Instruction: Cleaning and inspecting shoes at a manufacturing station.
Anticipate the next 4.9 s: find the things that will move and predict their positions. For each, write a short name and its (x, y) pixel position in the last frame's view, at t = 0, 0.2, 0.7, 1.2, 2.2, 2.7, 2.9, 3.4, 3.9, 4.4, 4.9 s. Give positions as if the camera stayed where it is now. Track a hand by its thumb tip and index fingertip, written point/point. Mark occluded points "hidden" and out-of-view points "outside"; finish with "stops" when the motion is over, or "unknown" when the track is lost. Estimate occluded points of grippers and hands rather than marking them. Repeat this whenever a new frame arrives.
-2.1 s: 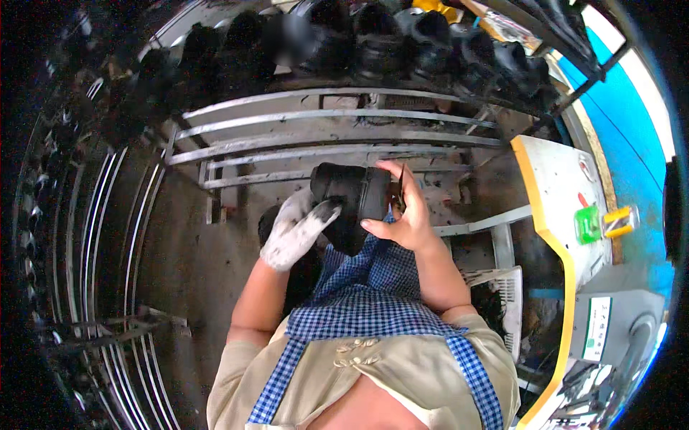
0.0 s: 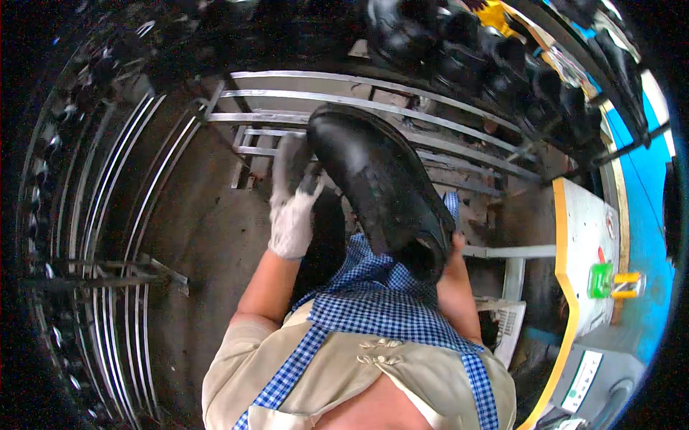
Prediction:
black leather shoe: (382, 188) (364, 195) (364, 237) (364, 245) (382, 255) (374, 248) (344, 218) (354, 194) (378, 185) (520, 169) (636, 91)
yellow-handled trimming knife: hidden (422, 210) (407, 197) (398, 206) (406, 267) (432, 248) (423, 240) (444, 225) (464, 210) hidden hidden
left hand: (321, 190)/(307, 152) (335, 173)/(311, 134) (370, 225)/(363, 171) (376, 232)/(368, 182) (402, 266)/(408, 218) (386, 255)/(392, 206) (336, 191)/(325, 149) (279, 149)/(288, 135) (288, 154)/(296, 146) (310, 184)/(312, 161) (322, 212)/(326, 197)
right hand: (448, 227)/(417, 208) (417, 224)/(410, 219) (428, 218)/(422, 195) (426, 226)/(405, 210) (429, 255)/(434, 244) (428, 247)/(432, 242) (412, 246)/(417, 239) (401, 255)/(422, 211) (442, 223)/(429, 216) (545, 276)/(548, 240) (629, 113)/(638, 129)

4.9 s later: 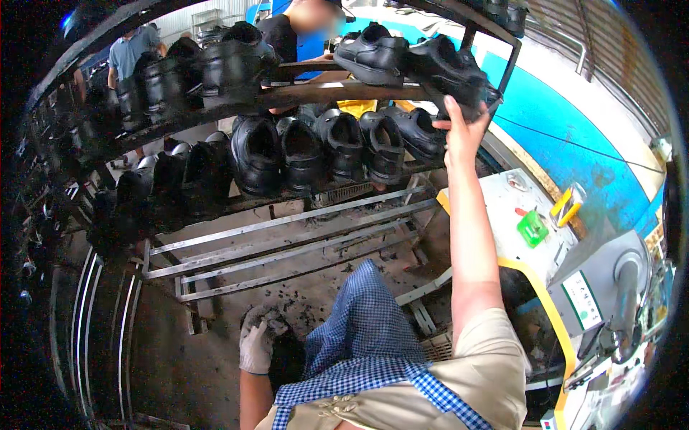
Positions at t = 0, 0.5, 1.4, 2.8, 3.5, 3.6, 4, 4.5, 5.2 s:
black leather shoe: (450, 73) (437, 64) hidden hidden hidden hidden hidden hidden hidden
black leather shoe: (374, 57) (371, 56) (321, 287) (282, 292) (252, 281) (257, 283) (275, 293) (282, 301) (283, 323)
yellow-handled trimming knife: hidden hidden (368, 269) (348, 297) (336, 286) (342, 282) (325, 273) hidden hidden
left hand: (263, 325)/(261, 312) (271, 326)/(270, 313) (279, 313)/(268, 288) (305, 308)/(305, 298) (261, 295)/(255, 282) (263, 298)/(257, 285) (327, 330)/(317, 305) (235, 305)/(225, 284) (283, 315)/(262, 284)
right hand: (451, 98)/(472, 99) (373, 88)/(420, 72) (341, 295)/(345, 249) (315, 297)/(320, 290) (319, 307)/(315, 295) (323, 299)/(317, 287) (327, 305)/(315, 281) (356, 300)/(338, 298) (336, 313)/(331, 291)

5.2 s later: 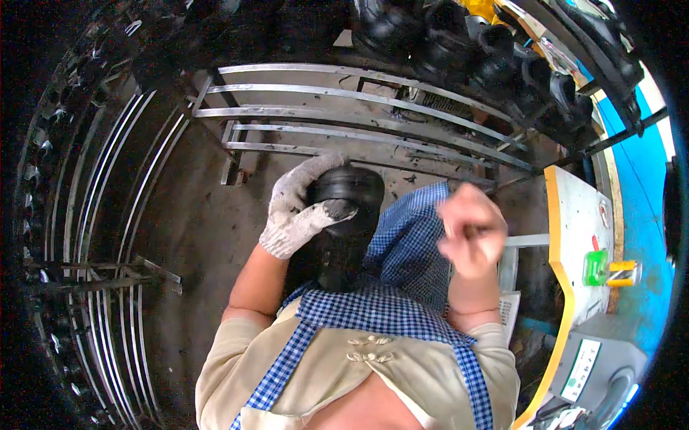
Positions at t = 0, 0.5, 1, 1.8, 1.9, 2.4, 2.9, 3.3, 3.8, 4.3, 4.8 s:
black leather shoe: (347, 224) (349, 230) (341, 227) (336, 235) (340, 234) (336, 234) (354, 236) (365, 244) (363, 242) (317, 188) (365, 182)
yellow-handled trimming knife: hidden hidden (351, 262) (343, 255) (372, 284) (398, 226) (386, 226) (395, 256) (402, 240) (417, 231) (454, 202)
left hand: (349, 212)/(336, 161) (361, 219)/(353, 169) (350, 217)/(346, 171) (351, 215)/(346, 176) (358, 215)/(350, 171) (347, 220)/(342, 173) (369, 223)/(366, 179) (394, 253)/(396, 206) (382, 244)/(388, 202) (246, 144)/(271, 127) (275, 152)/(282, 139)
right hand: (427, 247)/(438, 217) (536, 389)/(531, 363) (404, 273)/(389, 242) (429, 267)/(411, 218) (459, 283)/(427, 246) (424, 236)/(414, 208) (409, 212)/(396, 205) (418, 241)/(425, 233) (412, 236)/(419, 218) (402, 247)/(406, 211) (426, 226)/(422, 201)

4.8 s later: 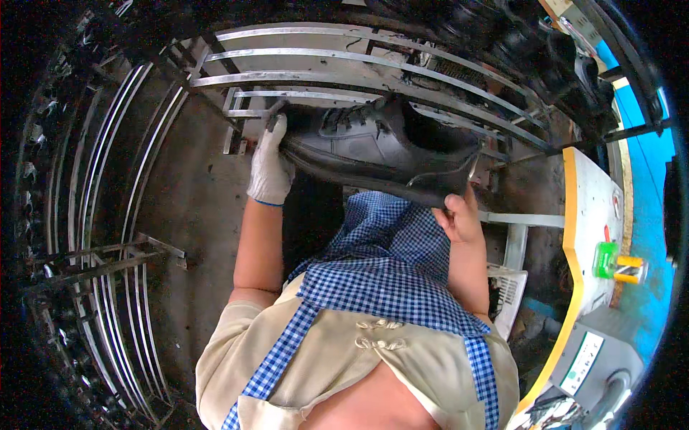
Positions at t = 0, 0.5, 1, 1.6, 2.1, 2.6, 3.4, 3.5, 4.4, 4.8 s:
black leather shoe: (377, 148) (388, 147) (367, 140) (348, 155) (343, 159) (346, 159) (353, 161) stops
yellow-handled trimming knife: (472, 174) (474, 183) (446, 159) (434, 156) (395, 165) (393, 154) (408, 169) (401, 168) (400, 167) (404, 171)
left hand: (278, 118)/(285, 104) (287, 124)/(293, 112) (375, 179)/(377, 155) (318, 204)/(348, 162) (323, 209)/(360, 174) (326, 208)/(363, 173) stops
right hand: (442, 198)/(437, 171) (451, 188)/(444, 169) (406, 194)/(437, 133) (435, 176)/(443, 145) (424, 188)/(399, 169) (426, 183)/(405, 159) (442, 190)/(420, 177) (436, 187)/(413, 175) stops

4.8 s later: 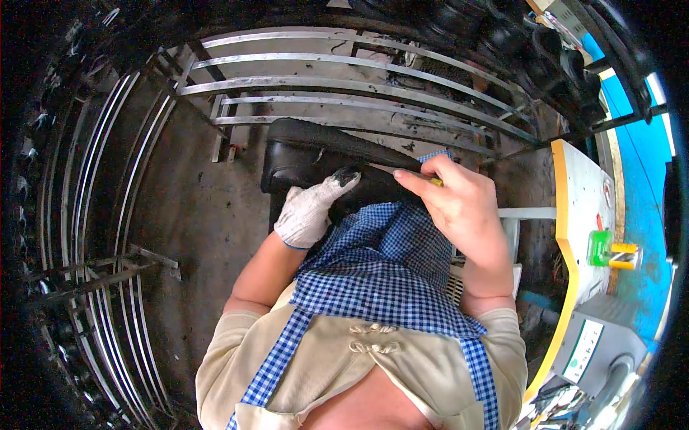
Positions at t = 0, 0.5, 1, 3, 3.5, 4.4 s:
black leather shoe: (342, 162) (341, 164) (376, 150) hidden hidden hidden
yellow-handled trimming knife: (393, 171) (393, 171) hidden hidden outside (418, 173)
left hand: (321, 212)/(353, 177) (326, 214)/(354, 176) (306, 139)/(340, 133) (351, 204)/(362, 191) (347, 195)/(354, 186) (365, 152)/(373, 144)
right hand: (425, 190)/(404, 177) (423, 191)/(404, 176) (426, 183)/(453, 145) (613, 36)/(616, 40) unknown

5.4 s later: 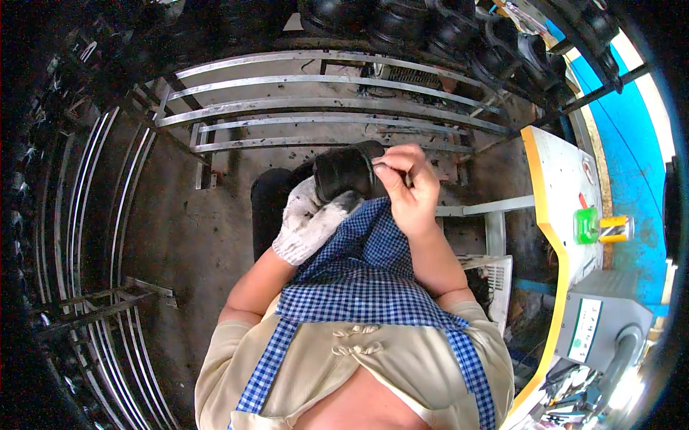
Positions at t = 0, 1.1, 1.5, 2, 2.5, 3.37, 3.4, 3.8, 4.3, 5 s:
black leather shoe: (347, 174) (330, 146) (319, 171) (314, 206) (327, 224) (292, 187) (286, 184) (297, 179) (337, 147) (556, 33)
yellow-handled trimming knife: (407, 178) (391, 141) (392, 152) (395, 171) (363, 225) (380, 201) (378, 203) (404, 182) (436, 157) (548, 143)
left hand: (352, 197)/(354, 178) (355, 251)/(360, 219) (268, 156)/(242, 129) (316, 189)/(305, 140) (350, 217)/(347, 169) (273, 157)/(262, 121) (255, 145)/(245, 115) (214, 133)/(236, 118) (254, 158)/(238, 128) (281, 183)/(285, 168)
right hand: (376, 168)/(383, 162) (389, 187)/(374, 158) (406, 192)/(372, 184) (381, 182)/(376, 151) (386, 201)/(388, 195) (373, 219)/(378, 201) (372, 217)/(376, 197) (359, 251)/(370, 188) (414, 183)/(395, 173) (581, 133)/(545, 92)

